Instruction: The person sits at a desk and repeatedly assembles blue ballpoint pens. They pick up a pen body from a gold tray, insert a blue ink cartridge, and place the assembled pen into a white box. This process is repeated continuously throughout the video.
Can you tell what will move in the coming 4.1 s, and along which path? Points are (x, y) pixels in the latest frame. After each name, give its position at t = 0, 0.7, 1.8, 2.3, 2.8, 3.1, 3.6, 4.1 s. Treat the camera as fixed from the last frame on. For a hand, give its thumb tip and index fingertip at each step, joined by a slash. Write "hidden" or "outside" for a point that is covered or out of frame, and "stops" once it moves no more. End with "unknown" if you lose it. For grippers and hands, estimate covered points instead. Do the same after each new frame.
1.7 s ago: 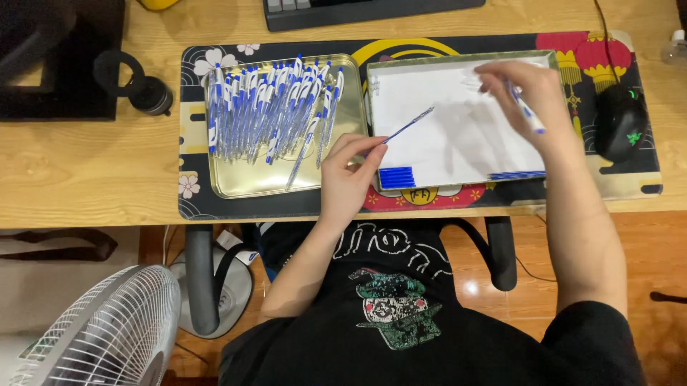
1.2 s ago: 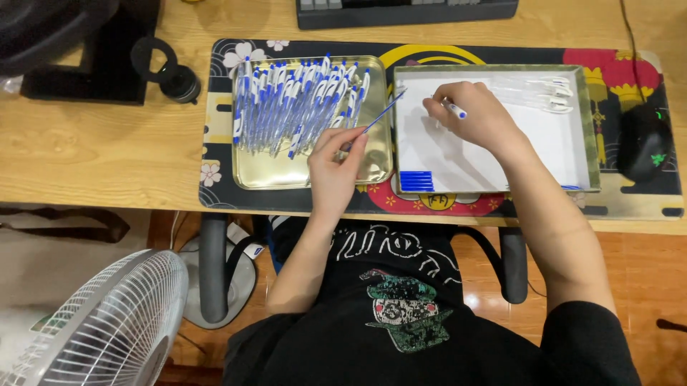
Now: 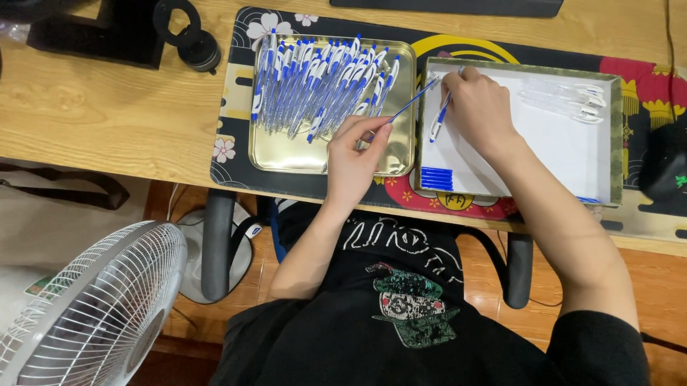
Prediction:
blue and white ballpoint pen: (441, 114) (513, 147) (599, 206) (584, 145) (590, 147) (586, 167) (506, 191) (511, 190)
thin blue ink refill: (408, 105) (457, 112) (567, 191) hidden hidden hidden hidden hidden
clear pen with white clip: (376, 96) (376, 96) (376, 96) (376, 96) (385, 105) (392, 115) (439, 168) (399, 154)
left hand: (387, 129)/(390, 120) (431, 137)/(433, 127) (412, 120)/(413, 112) (394, 118)/(393, 104) (383, 124)/(379, 101) (393, 134)/(397, 102) (452, 174)/(463, 155) (399, 124)/(424, 109)
right hand: (456, 90)/(451, 91) (460, 115)/(449, 103) (608, 188)/(576, 188) (600, 136)/(579, 127) (598, 136)/(586, 120) (560, 137)/(556, 130) (467, 161)/(466, 158) (479, 160)/(480, 131)

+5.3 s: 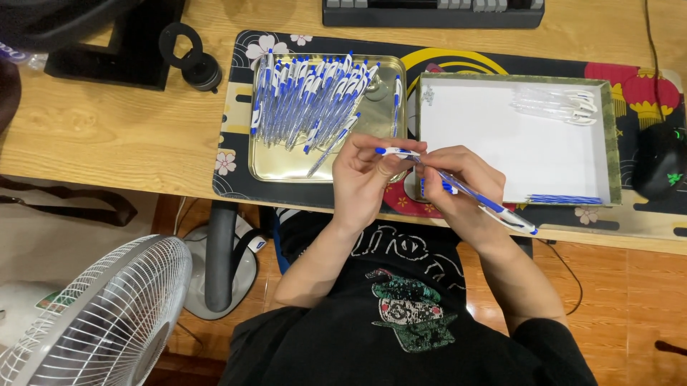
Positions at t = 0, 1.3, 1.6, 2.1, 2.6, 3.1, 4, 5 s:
blue and white ballpoint pen: (480, 199) (474, 184) (471, 187) (485, 168) (577, 123) (570, 112) (514, 115) (567, 165)
clear pen with white clip: (411, 157) (390, 150) (385, 144) (455, 140) (519, 71) (551, 88) hidden hidden
thin blue ink refill: hidden hidden hidden hidden (451, 127) (426, 115) (412, 115) (539, 135)
left hand: (397, 153)/(390, 143) (407, 150)/(403, 138) (395, 147)/(389, 128) (396, 143)/(394, 138) (426, 155)/(431, 144) (411, 147)/(413, 135) (390, 151)/(392, 139) (439, 167)/(446, 148)
right hand: (424, 164)/(423, 160) (452, 171)/(443, 161) (450, 173)/(440, 168) (453, 141)/(448, 124) (547, 45)/(530, 31) (568, 95)/(554, 83) (471, 90)/(471, 114) (515, 147)/(511, 120)

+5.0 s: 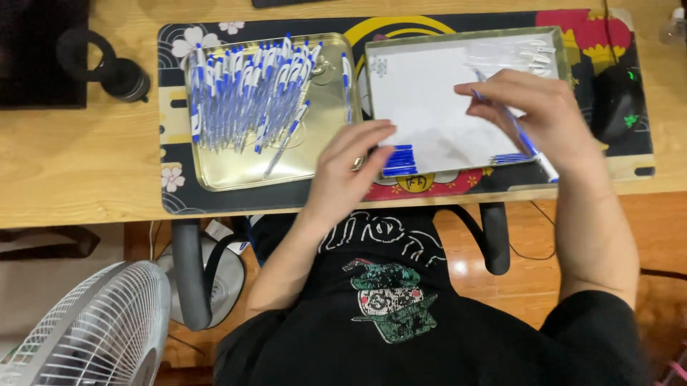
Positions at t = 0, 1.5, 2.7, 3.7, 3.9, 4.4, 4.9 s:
blue and white ballpoint pen: (520, 131) (523, 146) (433, 199) (442, 201) (507, 194) (434, 156) (441, 153)
clear pen with white clip: (348, 87) (333, 88) (363, 148) (376, 163) (373, 147) (346, 136) (348, 152)
blue pen plunger: hidden hidden hidden (410, 170) (442, 154) (394, 139) (391, 152)
left hand: (391, 153)/(396, 131) (322, 127)/(323, 79) (355, 151)/(350, 121) (392, 160)/(396, 152) (373, 145)/(381, 129) (351, 138)/(351, 116) (339, 138)/(332, 118)
right hand: (466, 119)/(458, 91) (494, 133)/(484, 123) (379, 170)/(381, 154) (396, 169)/(399, 155) (463, 165)/(464, 148) (405, 142)/(399, 132) (392, 144)/(386, 139)

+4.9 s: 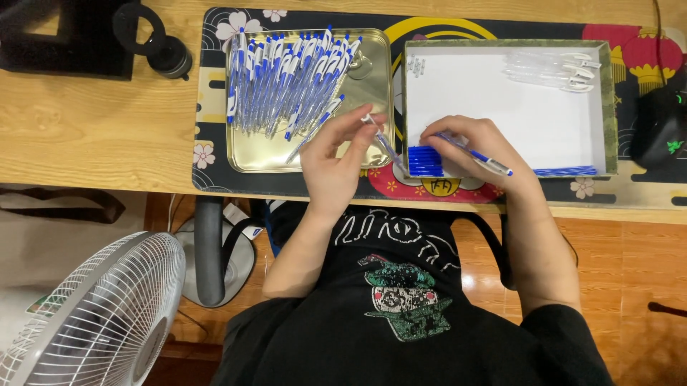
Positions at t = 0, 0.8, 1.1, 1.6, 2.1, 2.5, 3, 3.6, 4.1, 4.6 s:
blue and white ballpoint pen: (476, 154) (547, 143) (640, 115) (564, 108) (539, 139) (505, 83) (481, 79) (563, 153) (580, 178) (601, 148)
clear pen with white clip: (384, 143) (522, 76) (615, 57) (560, 69) hidden hidden hidden hidden hidden hidden
thin blue ink refill: hidden (443, 138) (457, 115) (440, 100) (459, 111) (426, 94) (417, 88) (552, 130) (551, 165) hidden
clear pen with white clip: (316, 128) (316, 128) (316, 128) (316, 128) (316, 128) (316, 128) (316, 128) (316, 128) (327, 115) (327, 124)
left hand: (376, 127)/(373, 107) (430, 157)/(436, 149) (421, 152)/(426, 146) (416, 143)/(421, 143) (423, 151)/(426, 147) (400, 141)/(404, 141) (393, 138)/(397, 139) (338, 106)/(342, 92) (350, 113)/(349, 100) (341, 119)/(342, 97)
right hand: (426, 141)/(420, 135) (521, 72)/(518, 56) (612, 47)/(604, 43) (569, 87)/(568, 87) (496, 123)/(495, 99) (462, 73)/(469, 105) (461, 67)/(458, 88) (574, 138)/(550, 126) (589, 164)/(560, 159) (556, 113)/(545, 108)

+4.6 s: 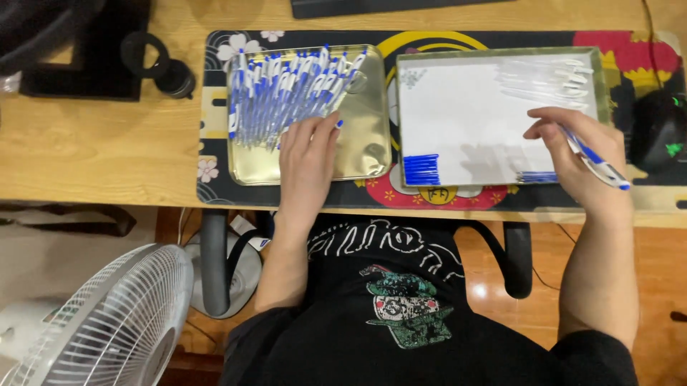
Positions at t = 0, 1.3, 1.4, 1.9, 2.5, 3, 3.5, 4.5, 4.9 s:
blue and white ballpoint pen: (588, 155) (442, 194) (455, 201) (452, 212) (484, 156) (461, 161) (454, 177) (623, 91) (563, 83)
clear pen with white clip: (325, 138) (368, 152) (370, 155) (359, 167) (369, 154) (368, 149) (415, 119) (597, 42) (545, 61)
blue pen plunger: hidden hidden hidden (403, 169) (434, 132) (417, 159) hidden hidden hidden
left hand: (336, 134)/(336, 113) (346, 156)/(359, 137) (347, 162)/(355, 144) (400, 167)/(396, 160) (383, 153)/(381, 141) (378, 151)/(378, 136) (357, 133)/(355, 132) (417, 169)/(416, 166) (411, 163)/(410, 162)
right hand: (542, 123)/(532, 118) (373, 157)/(374, 154) (386, 159)/(385, 154) (406, 170)/(406, 174) (450, 137)/(447, 128) (427, 149)/(412, 148) (406, 145)/(403, 129) (587, 39)/(593, 40) (555, 56)/(563, 45)

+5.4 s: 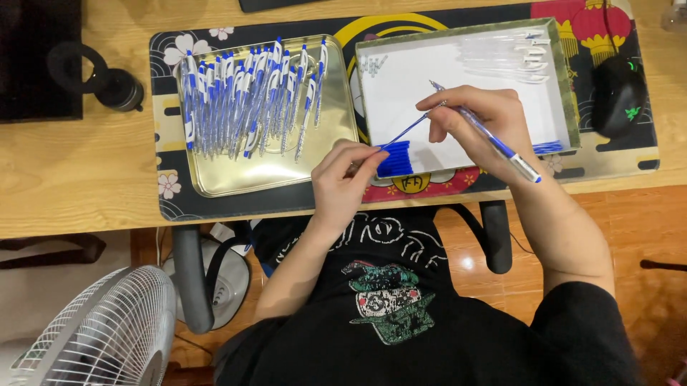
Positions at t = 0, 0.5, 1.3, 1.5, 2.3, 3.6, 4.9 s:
blue and white ballpoint pen: (486, 133) (417, 63) (540, 129) (537, 149) (500, 145) (392, 203) (418, 145)
thin blue ink refill: (409, 129) (360, 100) (512, 107) (513, 135) hidden hidden hidden
clear pen with white clip: (306, 116) (306, 116) (306, 116) (312, 93) (318, 124) (318, 155) (322, 144)
left hand: (382, 152)/(379, 149) (340, 145)/(338, 144) (316, 104)/(311, 94) (324, 106)/(316, 95) (324, 135)/(320, 112) (299, 154)/(304, 141) (334, 142)/(328, 128)
right hand: (428, 107)/(420, 109) (381, 59)/(399, 91) (530, 109)/(512, 100) (540, 133)/(517, 130) (453, 121)/(436, 116) (329, 166)/(326, 165) (394, 130)/(392, 124)

